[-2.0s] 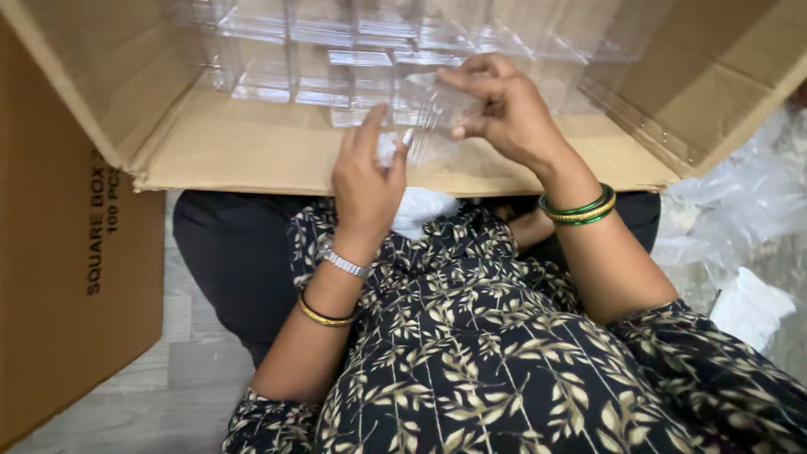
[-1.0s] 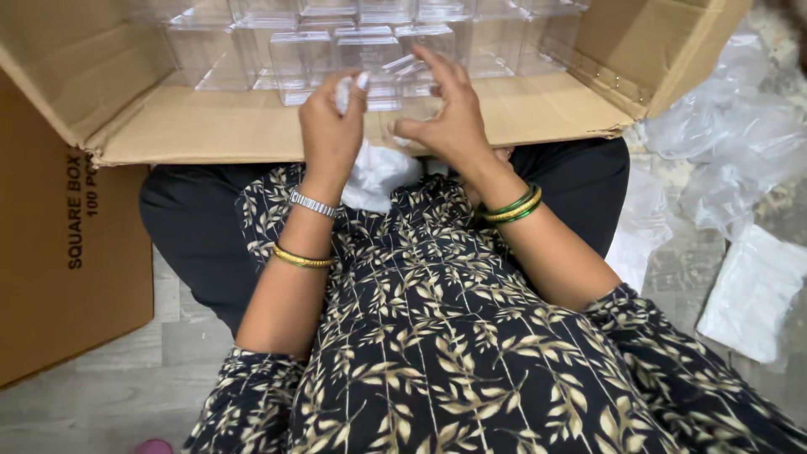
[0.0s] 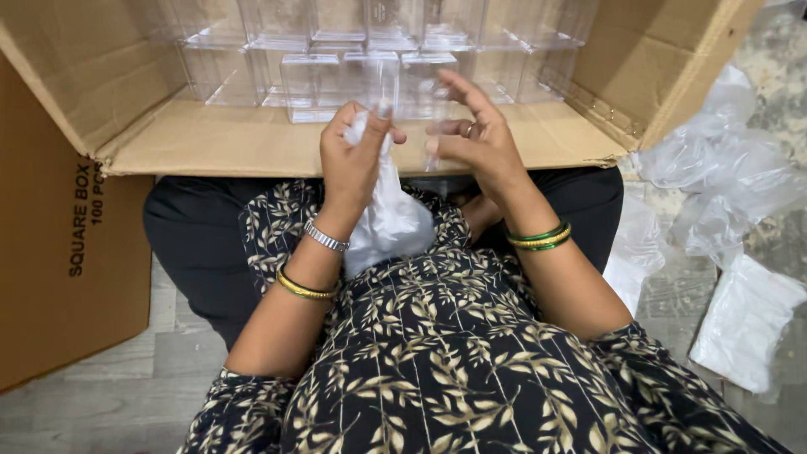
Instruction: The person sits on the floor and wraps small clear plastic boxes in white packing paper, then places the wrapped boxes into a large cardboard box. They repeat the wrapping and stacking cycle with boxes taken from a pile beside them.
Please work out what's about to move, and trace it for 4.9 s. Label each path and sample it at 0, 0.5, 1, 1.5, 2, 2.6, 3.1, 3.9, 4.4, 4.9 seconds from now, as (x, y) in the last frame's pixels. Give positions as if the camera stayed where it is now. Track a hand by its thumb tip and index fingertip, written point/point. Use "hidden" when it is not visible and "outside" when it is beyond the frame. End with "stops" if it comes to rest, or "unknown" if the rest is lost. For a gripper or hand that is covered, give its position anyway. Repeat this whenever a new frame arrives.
crumpled white plastic wrapping: (388, 212) (347, 201) (358, 190) (366, 238) (373, 249) (379, 249) (382, 256) (379, 248) (400, 243) (402, 253)
clear plastic box: (385, 107) (362, 100) (360, 93) (405, 154) (413, 166) (415, 170) (417, 177) (420, 166) (448, 174) (454, 182)
clear square plastic lid: (439, 124) (452, 98) (426, 107) (430, 150) (440, 162) (441, 167) (445, 172) (449, 167) (474, 181) (480, 193)
left hand: (396, 115)/(382, 127) (345, 98)/(319, 101) (386, 101)/(344, 86) (388, 155)/(393, 128) (395, 165)/(403, 136) (396, 167)/(405, 137) (395, 175)/(413, 137) (419, 156)/(417, 155) (448, 164)/(451, 151) (449, 193)/(441, 143)
right hand: (431, 148)/(441, 73) (457, 110)/(455, 58) (453, 103)/(424, 69) (432, 182)/(426, 96) (441, 198)/(440, 109) (439, 204)/(442, 112) (441, 216)/(440, 122) (434, 202)/(449, 116) (450, 214)/(474, 131) (452, 239)/(491, 155)

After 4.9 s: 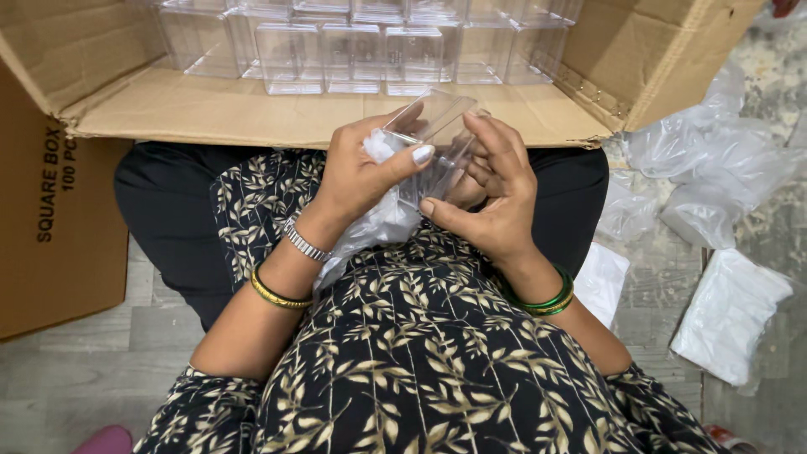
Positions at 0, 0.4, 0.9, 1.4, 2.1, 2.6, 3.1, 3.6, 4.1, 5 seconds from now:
crumpled white plastic wrapping: (376, 221) (378, 223) (372, 212) (378, 216) (369, 220) (371, 225) (370, 228) (376, 225) (384, 232) (384, 236)
clear plastic box: (429, 148) (423, 150) (416, 137) (415, 126) (398, 139) (398, 146) (399, 153) (401, 147) (423, 167) (419, 170)
clear square plastic lid: (454, 158) (450, 161) (509, 145) (467, 147) (452, 151) (451, 160) (452, 166) (517, 189) hidden hidden
left hand: (424, 158)/(418, 108) (424, 160)/(415, 107) (365, 126)/(395, 111) (399, 131)/(390, 88) (397, 149)/(389, 95) (397, 153)/(389, 99) (402, 166)/(393, 101) (382, 144)/(397, 97) (416, 168)/(420, 122) (418, 176)/(420, 124)
right hand: (425, 205)/(466, 118) (424, 206)/(457, 122) (541, 159)/(521, 92) (417, 182)/(452, 96) (417, 192)/(443, 94) (414, 200)/(446, 92) (418, 218)/(437, 94) (471, 195)/(500, 145) (462, 219)/(502, 133) (425, 224)/(444, 128)

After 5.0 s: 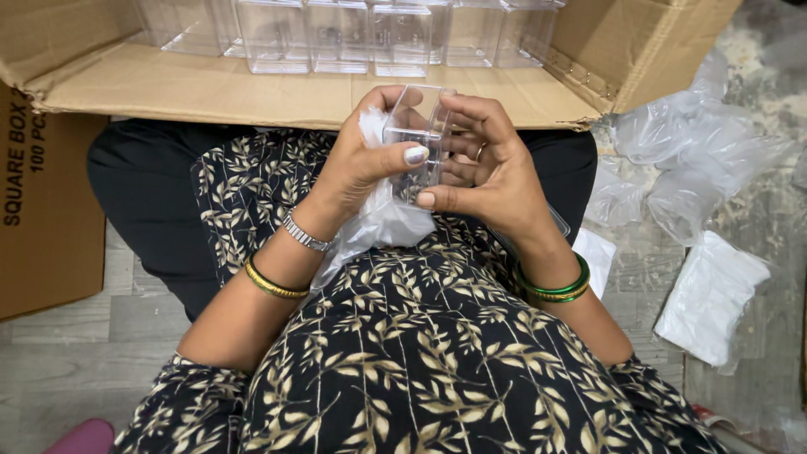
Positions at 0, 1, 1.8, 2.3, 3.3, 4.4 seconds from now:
crumpled white plastic wrapping: (381, 217) (325, 140) (370, 212) (356, 210) (347, 200) (318, 206)
clear plastic box: (419, 144) (374, 62) (375, 50) stops
left hand: (418, 151)/(419, 97) (364, 59)/(339, 30) (409, 166)/(421, 152) (387, 138)/(394, 136) (374, 123)/(370, 120) (358, 134)/(350, 134)
right hand: (424, 203)/(445, 100) (627, 279)/(664, 291) (624, 329)/(657, 345) (606, 229)/(638, 226) (613, 335)/(642, 346) (547, 262)/(575, 243)

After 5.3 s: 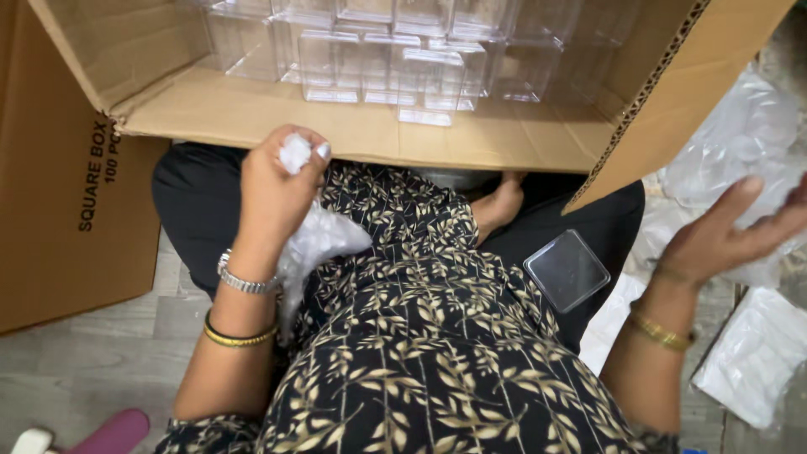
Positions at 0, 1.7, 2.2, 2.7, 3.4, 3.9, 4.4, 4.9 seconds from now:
crumpled white plastic wrapping: (318, 235) hidden (209, 75) (198, 43) (388, 232) (306, 167) (232, 115) (234, 113)
clear plastic box: hidden hidden hidden outside (441, 171) (347, 89) (349, 79) (349, 79)
right hand: (697, 181)/(798, 177) (600, 133)/(610, 116) (551, 158)/(556, 145) (548, 155)/(559, 132) (441, 222)/(471, 137) (671, 204)/(739, 188) (657, 262)/(709, 254) (647, 277)/(709, 281)

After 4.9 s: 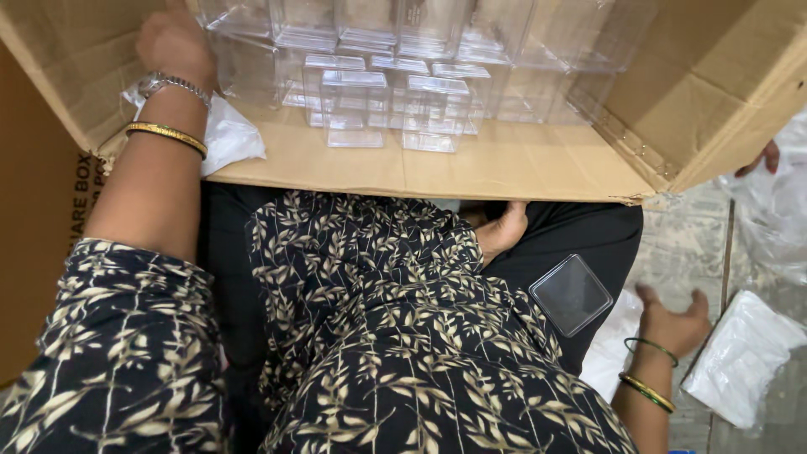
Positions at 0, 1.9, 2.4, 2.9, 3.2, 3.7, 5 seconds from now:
crumpled white plastic wrapping: (227, 132) (312, 119) (225, 145) (212, 166) (275, 220) (446, 291) (427, 310)
clear plastic box: hidden hidden (665, 377) (703, 388) (669, 327) (560, 255) (489, 258)
left hand: (194, 34)/(180, 14) (343, 11)/outside (229, 101)/(210, 81) (216, 74)/(201, 36) (271, 135)/(293, 114) (510, 244)/(516, 189) (481, 267)/(483, 207)
right hand: (636, 289)/(694, 293) (594, 282)/(648, 284) (614, 299)/(682, 307) (670, 329)/(729, 349) (641, 312)/(673, 315) (551, 281)/(657, 220) (486, 303)/(512, 212)

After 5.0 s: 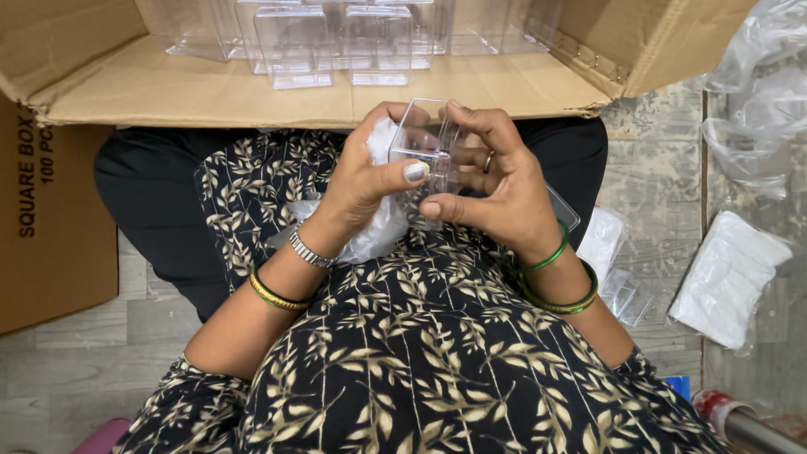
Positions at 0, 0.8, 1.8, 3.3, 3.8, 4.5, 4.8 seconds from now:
crumpled white plastic wrapping: (376, 224) (379, 215) (347, 201) (356, 229) (397, 228) (390, 221) (380, 221)
clear square plastic lid: (559, 214) (559, 214) (559, 214) (559, 214) (559, 214) (559, 214) (535, 225)
clear plastic box: (426, 158) (426, 151) (484, 38) hidden hidden hidden hidden
clear plastic box: (624, 299) (624, 299) hidden (470, 234) (466, 181) (436, 158) (419, 156)
left hand: (419, 168)/(423, 117) (424, 150)/(423, 107) (388, 130)/(377, 92) (467, 218)/(461, 192) (449, 175)/(455, 162) (415, 149)/(437, 128) (400, 147)/(424, 121)
right hand: (433, 210)/(450, 114) (435, 192)/(456, 98) (462, 45)/outside (492, 217)/(499, 191) (554, 191)/(566, 171) (505, 235)/(539, 190) (522, 254)/(542, 181)

